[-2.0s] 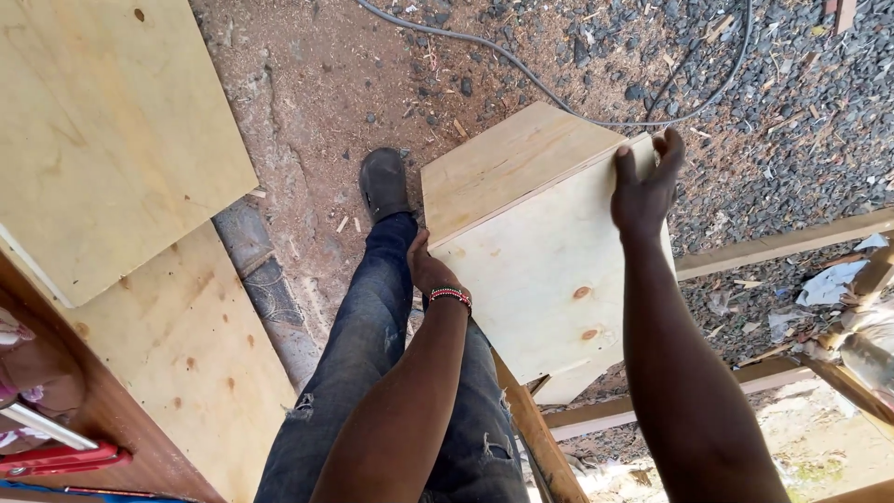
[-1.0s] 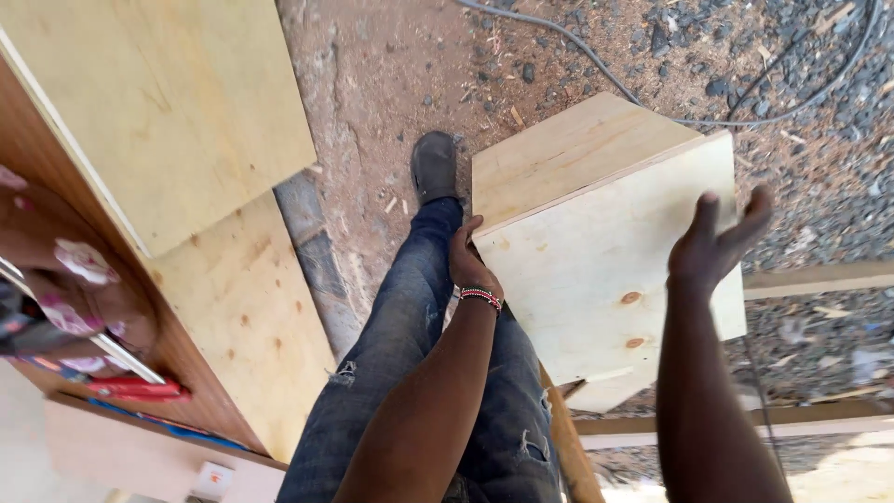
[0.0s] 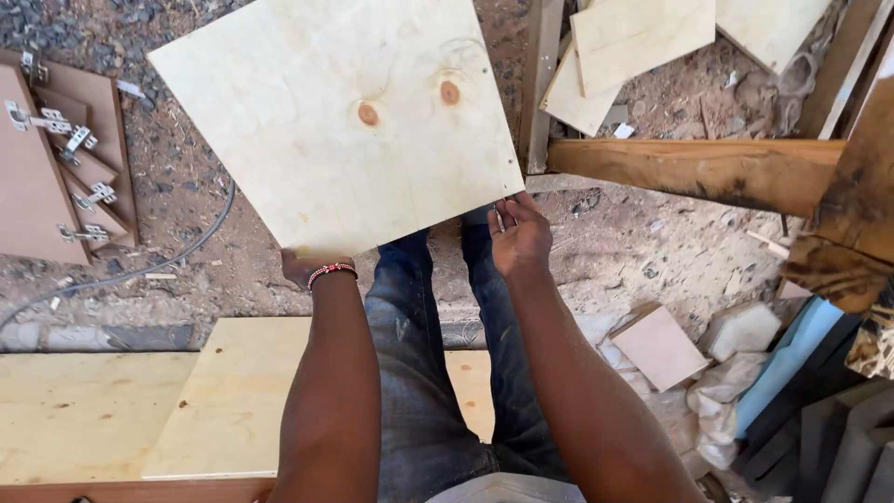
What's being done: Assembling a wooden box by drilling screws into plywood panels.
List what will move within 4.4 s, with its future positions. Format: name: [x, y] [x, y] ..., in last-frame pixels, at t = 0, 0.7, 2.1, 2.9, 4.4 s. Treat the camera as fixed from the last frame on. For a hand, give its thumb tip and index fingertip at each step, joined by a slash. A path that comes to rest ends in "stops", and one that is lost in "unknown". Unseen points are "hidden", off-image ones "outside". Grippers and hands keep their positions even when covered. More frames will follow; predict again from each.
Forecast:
pale plywood panel with two knots: [356, 112] [366, 106] [328, 160] [324, 176] [337, 178]
left hand: [288, 209]/[302, 219] [294, 205]/[317, 215] [319, 241]/[352, 253] [307, 257]/[346, 264] [342, 263]/[359, 258]
right hand: [508, 203]/[517, 186] [533, 173]/[537, 184] [180, 49]/[196, 20] [170, 52]/[175, 40] [173, 72]/[189, 44]

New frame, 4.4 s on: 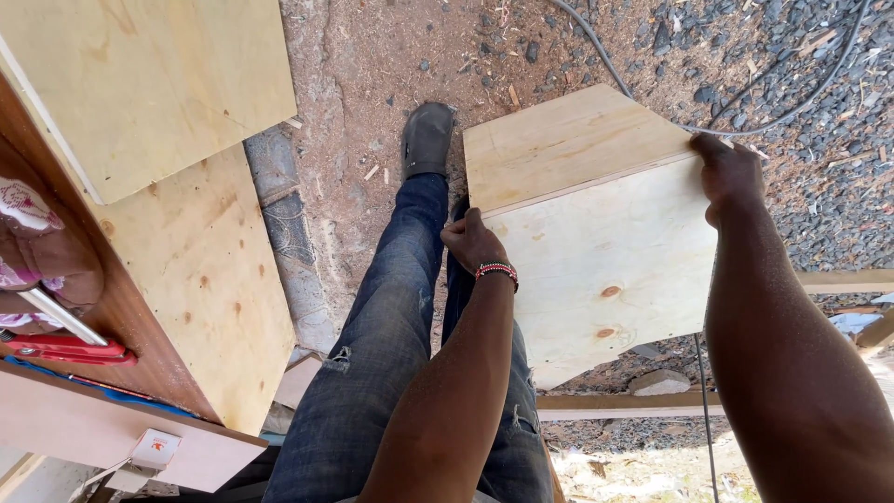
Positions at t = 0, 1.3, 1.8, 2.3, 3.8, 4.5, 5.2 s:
left hand: [468, 210]/[469, 224] [460, 215]/[456, 221] [470, 219]/[485, 216] [473, 225]/[473, 206] [475, 224]/[480, 207] stops
right hand: [698, 139]/[701, 151] [716, 144]/[716, 146] [711, 153]/[695, 143] [715, 141]/[707, 143] [703, 145]/[703, 154] [746, 147]/[732, 148] [725, 143]/[715, 147]

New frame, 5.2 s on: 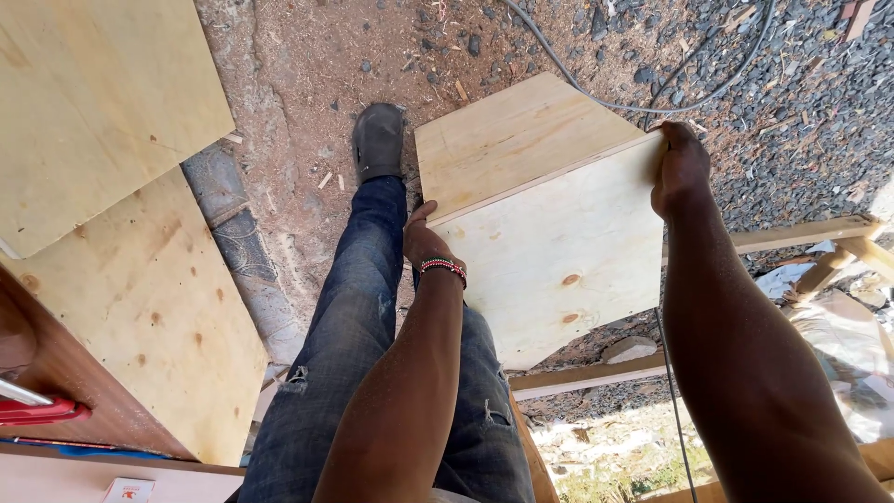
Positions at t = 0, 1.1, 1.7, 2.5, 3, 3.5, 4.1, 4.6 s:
pale plywood panel with two knots: [552, 247] [564, 248] [571, 235] [565, 222] [580, 210] stops
small cardboard box of screws: [128, 492] [128, 492] [128, 492] [128, 492] [128, 492] outside [71, 312] [610, 175]
left hand: [428, 223]/[431, 203] [451, 201]/[442, 198] [458, 197]/[447, 190] [439, 181]/[438, 177] [55, 344]/[34, 349] [86, 366]/[66, 378] [203, 307]/[190, 302] [540, 214]/[552, 205]
right hand: [663, 118]/[654, 123] [632, 129]/[651, 130] [635, 122]/[653, 123] [638, 119]/[683, 113] [434, 199]/[434, 145] [596, 184]/[622, 148] [540, 234]/[546, 226] [653, 270]/[660, 259]

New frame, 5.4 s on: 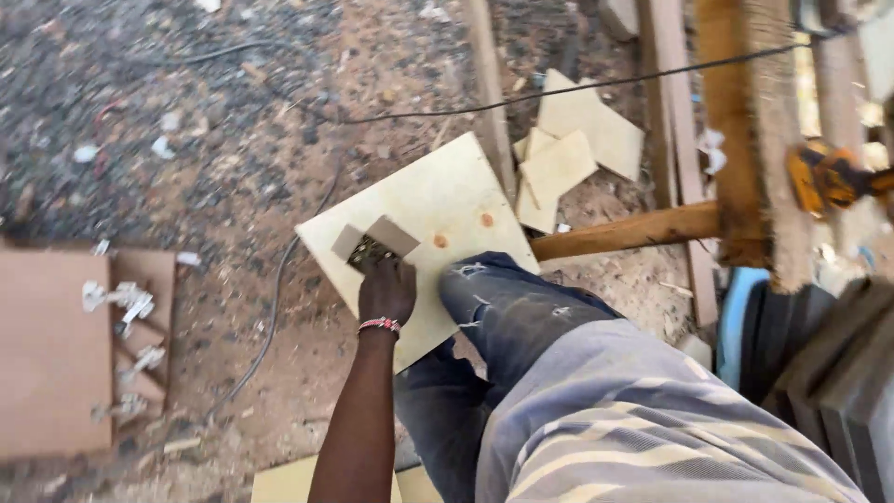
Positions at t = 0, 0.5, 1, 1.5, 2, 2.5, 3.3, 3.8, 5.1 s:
small cardboard box of screws: [373, 251] [375, 245] [344, 249] [366, 252] stops
orange cordless drill: [827, 179] [730, 143] [647, 113] [558, 201] [542, 192] [489, 231] [437, 289] [466, 310] [455, 318]
brass screw: hidden hidden hidden hidden hidden hidden [356, 388] [376, 378] [397, 331]
left hand: [409, 261]/[395, 271] [395, 255]/[383, 237] [366, 261]/[370, 248] [360, 250]/[355, 241] [348, 270]/[333, 271] [342, 365]/[349, 361] [343, 413]/[338, 398] [358, 391]/[358, 384] [388, 342]/[381, 327]

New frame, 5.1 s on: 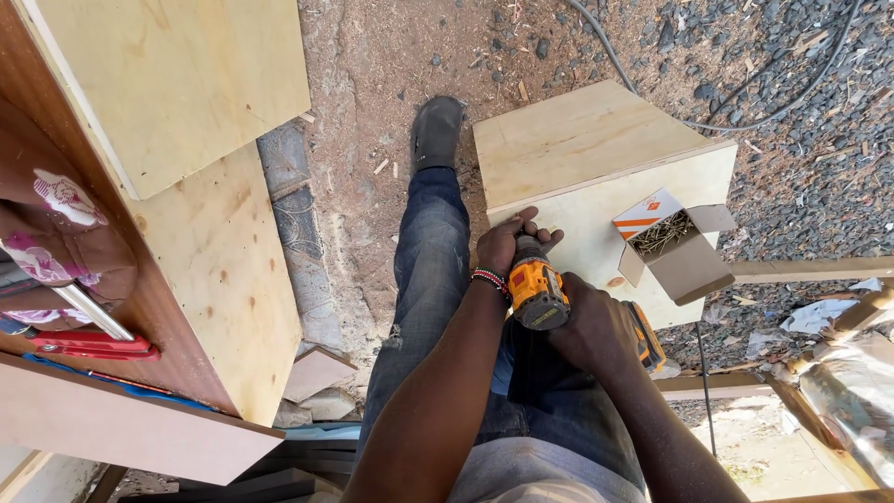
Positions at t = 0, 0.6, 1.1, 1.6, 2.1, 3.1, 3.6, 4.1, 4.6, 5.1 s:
small cardboard box of screws: [662, 236] [662, 236] [662, 236] [662, 236] [662, 236] [662, 236] [670, 241] [670, 239] [675, 247] [670, 285]
orange cordless drill: [539, 291] [533, 290] [530, 287] [526, 282] [528, 276] [548, 308] [643, 395] [647, 383] [652, 385] [662, 390]
left hand: [517, 217]/[532, 207] [515, 222]/[528, 210] [503, 211]/[527, 209] [493, 210]/[523, 211] [499, 210]/[530, 212] [534, 197]/[515, 210] [652, 228]/[675, 218] [647, 222]/[662, 217] [650, 237]/[665, 227] [649, 272]/[667, 266]
right hand: [538, 311]/[561, 301] [533, 310]/[553, 299] [531, 306]/[554, 297] [526, 299]/[549, 291] [526, 292]/[551, 286] [564, 330]/[578, 317] [637, 418]/[635, 387] [637, 406]/[638, 372] [638, 406]/[641, 383] [629, 411]/[635, 398]

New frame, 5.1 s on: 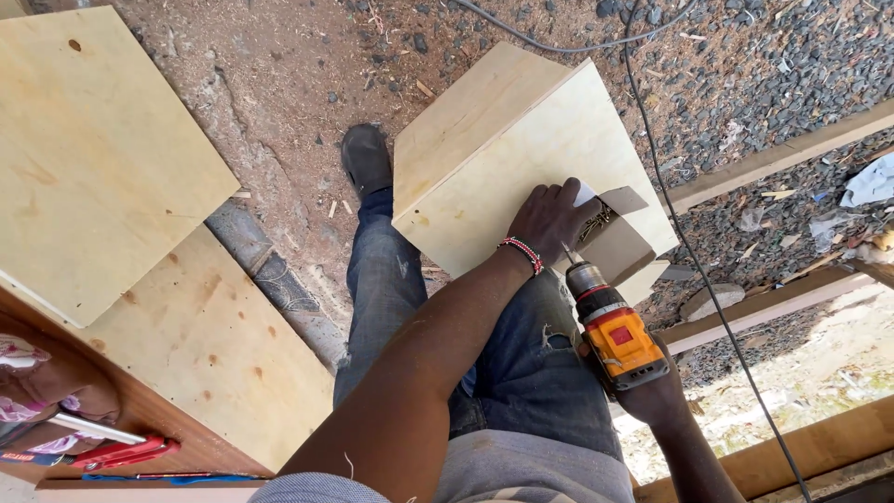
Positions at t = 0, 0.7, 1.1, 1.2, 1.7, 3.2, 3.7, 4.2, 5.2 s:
small cardboard box of screws: [598, 224] [566, 235] stops
orange cordless drill: [619, 335] [626, 324] [585, 258] [580, 254] [577, 257] [516, 260] [516, 259] [519, 261] [525, 265]
brass screw: hidden hidden [509, 188] [497, 181] [481, 188] [487, 187] [487, 184] [481, 191] [477, 193]
left hand: [579, 215]/[594, 203] [550, 208]/[553, 185] [496, 192]/[506, 175] [481, 183]/[496, 171] [462, 173]/[478, 177] [487, 187]/[495, 192] [486, 187]/[496, 193] [487, 191]/[495, 181] [487, 196]/[492, 182]
right hand: [590, 366]/[593, 350] [590, 348]/[585, 326] [548, 290]/[557, 264] [541, 288]/[555, 268] [539, 291]/[554, 274] [515, 292]/[527, 291] [519, 288]/[526, 288] [518, 294]/[526, 293] [522, 301]/[532, 295]

